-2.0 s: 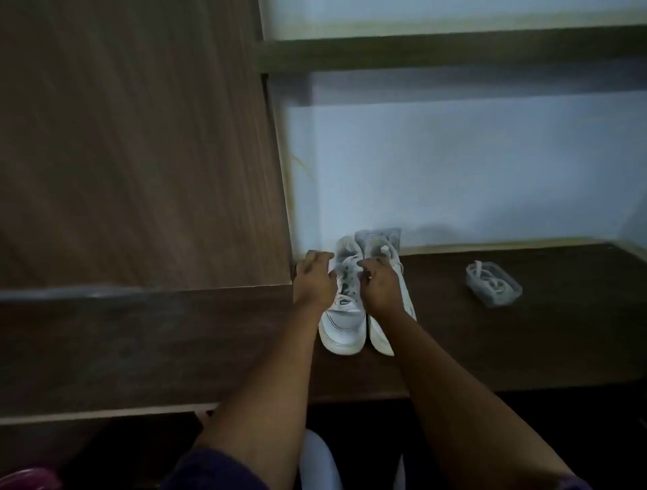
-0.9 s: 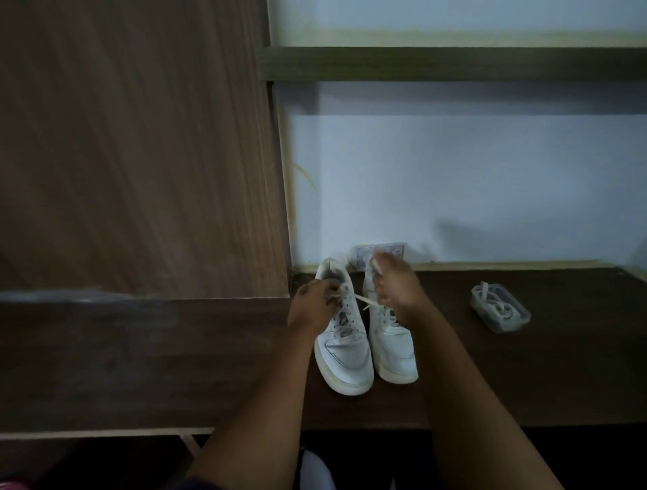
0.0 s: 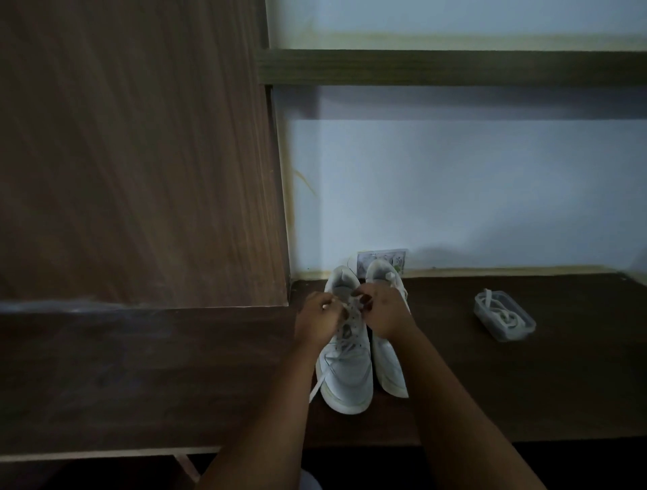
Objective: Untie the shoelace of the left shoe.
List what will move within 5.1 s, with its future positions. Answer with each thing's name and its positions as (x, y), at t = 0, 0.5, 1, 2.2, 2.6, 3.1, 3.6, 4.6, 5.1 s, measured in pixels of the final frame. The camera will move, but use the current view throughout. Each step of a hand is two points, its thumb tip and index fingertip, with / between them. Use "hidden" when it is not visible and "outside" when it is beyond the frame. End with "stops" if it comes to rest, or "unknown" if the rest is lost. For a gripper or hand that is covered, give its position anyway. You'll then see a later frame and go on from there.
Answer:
white shoelace: (343, 328) (349, 318) (352, 306) (354, 313) (332, 321) (350, 328) (328, 304) (346, 334) (345, 338)
left hand: (335, 302)/(340, 309) (333, 300)/(344, 304) (349, 299)/(359, 288) (338, 302)/(343, 304) (298, 278)/(304, 288) (354, 310)/(358, 296) (294, 277)/(293, 281) (339, 301)/(333, 311) (332, 309)/(331, 319)
right hand: (363, 301)/(357, 299) (363, 295)/(362, 309) (365, 295)/(363, 293) (381, 289)/(374, 295) (374, 289)/(371, 288) (361, 303)/(359, 299) (356, 294)/(360, 306) (352, 297)/(359, 306) (344, 305)/(344, 305)

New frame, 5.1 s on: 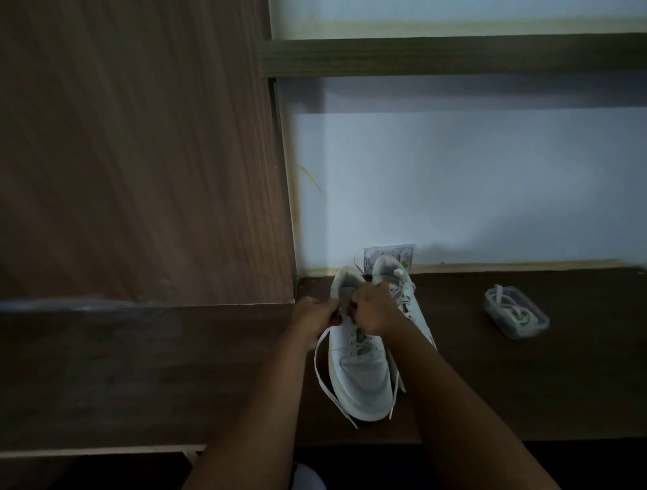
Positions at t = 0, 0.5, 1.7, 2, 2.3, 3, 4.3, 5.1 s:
white shoelace: (352, 335) (352, 332) (361, 303) (364, 302) (355, 320) (361, 328) (318, 305) (347, 332)
left hand: (338, 306)/(338, 316) (338, 304)/(337, 316) (335, 306)/(340, 315) (343, 301)/(337, 302) (316, 285)/(320, 290) (355, 297)/(367, 296) (256, 282)/(263, 277) (358, 293)/(338, 308)
right hand: (351, 301)/(351, 302) (349, 305)/(346, 302) (384, 265)/(377, 263) (382, 240)/(381, 229) (375, 275)/(358, 264) (378, 291)/(369, 295) (372, 295)/(364, 294) (356, 318)/(368, 331)

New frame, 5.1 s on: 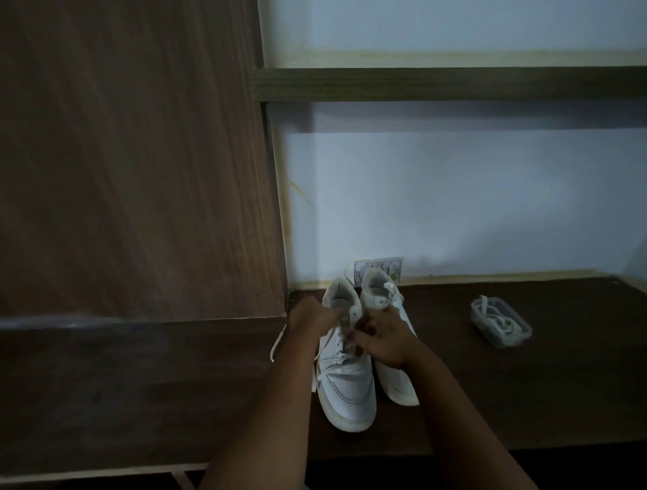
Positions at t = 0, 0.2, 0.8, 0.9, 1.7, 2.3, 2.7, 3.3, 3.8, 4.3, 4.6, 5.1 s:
white shoelace: (339, 345) (339, 341) (345, 333) (344, 338) (332, 345) (332, 318) (328, 322) (349, 343) (345, 339) (329, 328) (349, 351) (304, 310)
left hand: (348, 305)/(330, 320) (340, 316)/(329, 324) (323, 321)/(320, 315) (324, 319)/(320, 315) (322, 323)/(322, 317) (353, 318)/(351, 310) (273, 297)/(252, 294) (355, 320)/(356, 317) (338, 317)/(344, 311) (296, 299)/(298, 294) (356, 309)/(349, 305) (255, 276)/(259, 278)
right hand: (347, 331)/(359, 344) (344, 313)/(338, 309) (349, 297)/(340, 317) (334, 310)/(350, 326) (337, 317)/(337, 306) (333, 278)/(326, 281) (351, 304)/(358, 315) (362, 308)/(371, 325) (361, 313)/(362, 320) stops

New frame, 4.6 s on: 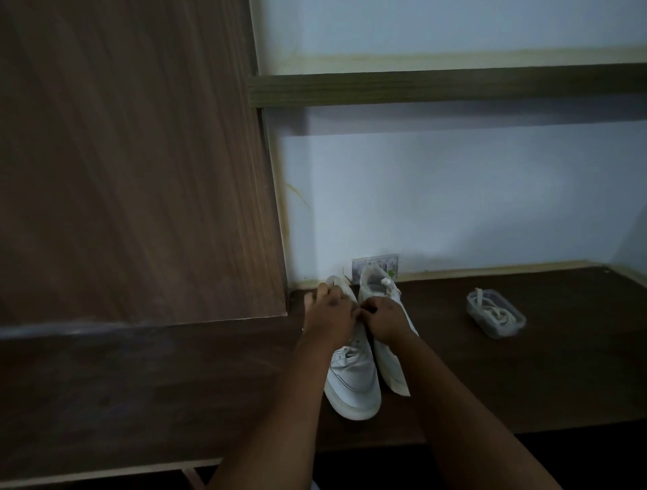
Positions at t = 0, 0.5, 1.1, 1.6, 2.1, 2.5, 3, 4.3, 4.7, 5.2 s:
white sneaker: (349, 353) (347, 350) (349, 350) (350, 351) (348, 350) (349, 350) (349, 349) (341, 350) (335, 351) (340, 352)
white shoelace: (350, 346) (305, 307) (341, 359) (339, 352) (356, 320) (345, 343) (348, 337) (343, 337) (337, 337) (338, 329)
left hand: (355, 305)/(348, 301) (256, 276)/(260, 277) (324, 341)/(323, 360) (336, 307)/(332, 327) (328, 320)/(325, 328) (335, 309)/(331, 318) (325, 292)/(335, 272) (338, 329)/(337, 339) (317, 335)/(316, 345) (319, 320)/(325, 327)
right hand: (358, 309)/(359, 310) (360, 309)/(361, 312) (352, 315)/(345, 325) (343, 322)/(345, 321) (396, 284)/(387, 285) (373, 336)/(360, 311) (349, 302)/(350, 278) (352, 318)/(343, 313) (344, 315)/(341, 320) (349, 316)/(348, 319)

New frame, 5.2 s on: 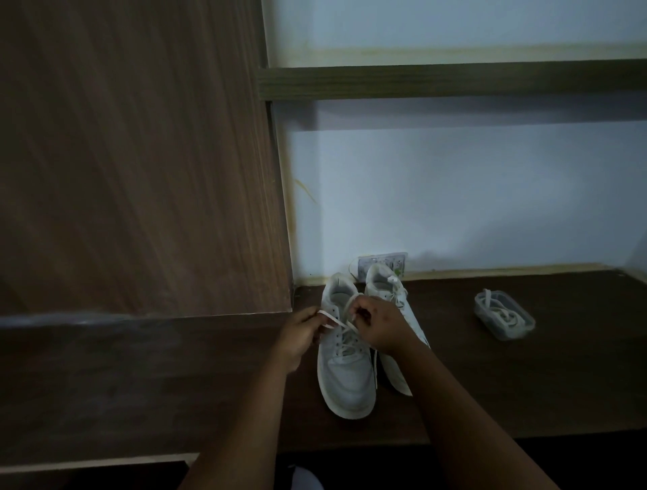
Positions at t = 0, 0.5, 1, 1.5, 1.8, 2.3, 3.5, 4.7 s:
white shoelace: (343, 326) (325, 325) (320, 325) (322, 348) (304, 361) (313, 340) (359, 328) (350, 350)
left hand: (324, 317)/(330, 324) (272, 319)/(274, 305) (272, 294)/(294, 310) (322, 339)/(319, 333) (358, 326)/(344, 340) (263, 292)/(263, 295) (349, 315)/(345, 311) (347, 353)/(336, 343)
right hand: (355, 314)/(353, 317) (352, 319)/(356, 319) (353, 319)/(356, 319) (355, 311)/(352, 307) (368, 311)/(360, 309) (342, 318)/(360, 337) (436, 292)/(436, 307) (381, 339)/(394, 377)

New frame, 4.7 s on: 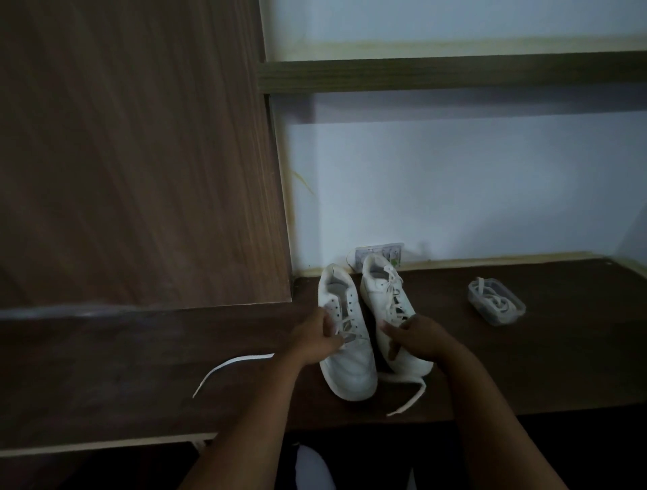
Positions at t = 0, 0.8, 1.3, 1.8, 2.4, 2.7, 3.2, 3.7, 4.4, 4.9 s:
white shoelace: (349, 334) (349, 337) (337, 332) (348, 321) (354, 317) (344, 330) (364, 315) (328, 327) (353, 333) (339, 326)
left hand: (345, 338)/(334, 329) (345, 304)/(329, 311) (323, 318)/(328, 323) (324, 319)/(330, 321) (324, 318)/(330, 322) (325, 318)/(330, 322) (328, 315)/(326, 321) (281, 291)/(282, 294) (349, 319)/(347, 329) (329, 323)/(321, 323)
right hand: (378, 324)/(391, 359) (359, 315)/(357, 308) (345, 322)/(338, 319) (350, 295)/(341, 308) (362, 277)/(358, 284) (340, 302)/(346, 288) (405, 238)/(399, 244) (359, 309)/(360, 308) (364, 312)/(372, 325) (357, 316)/(368, 322)

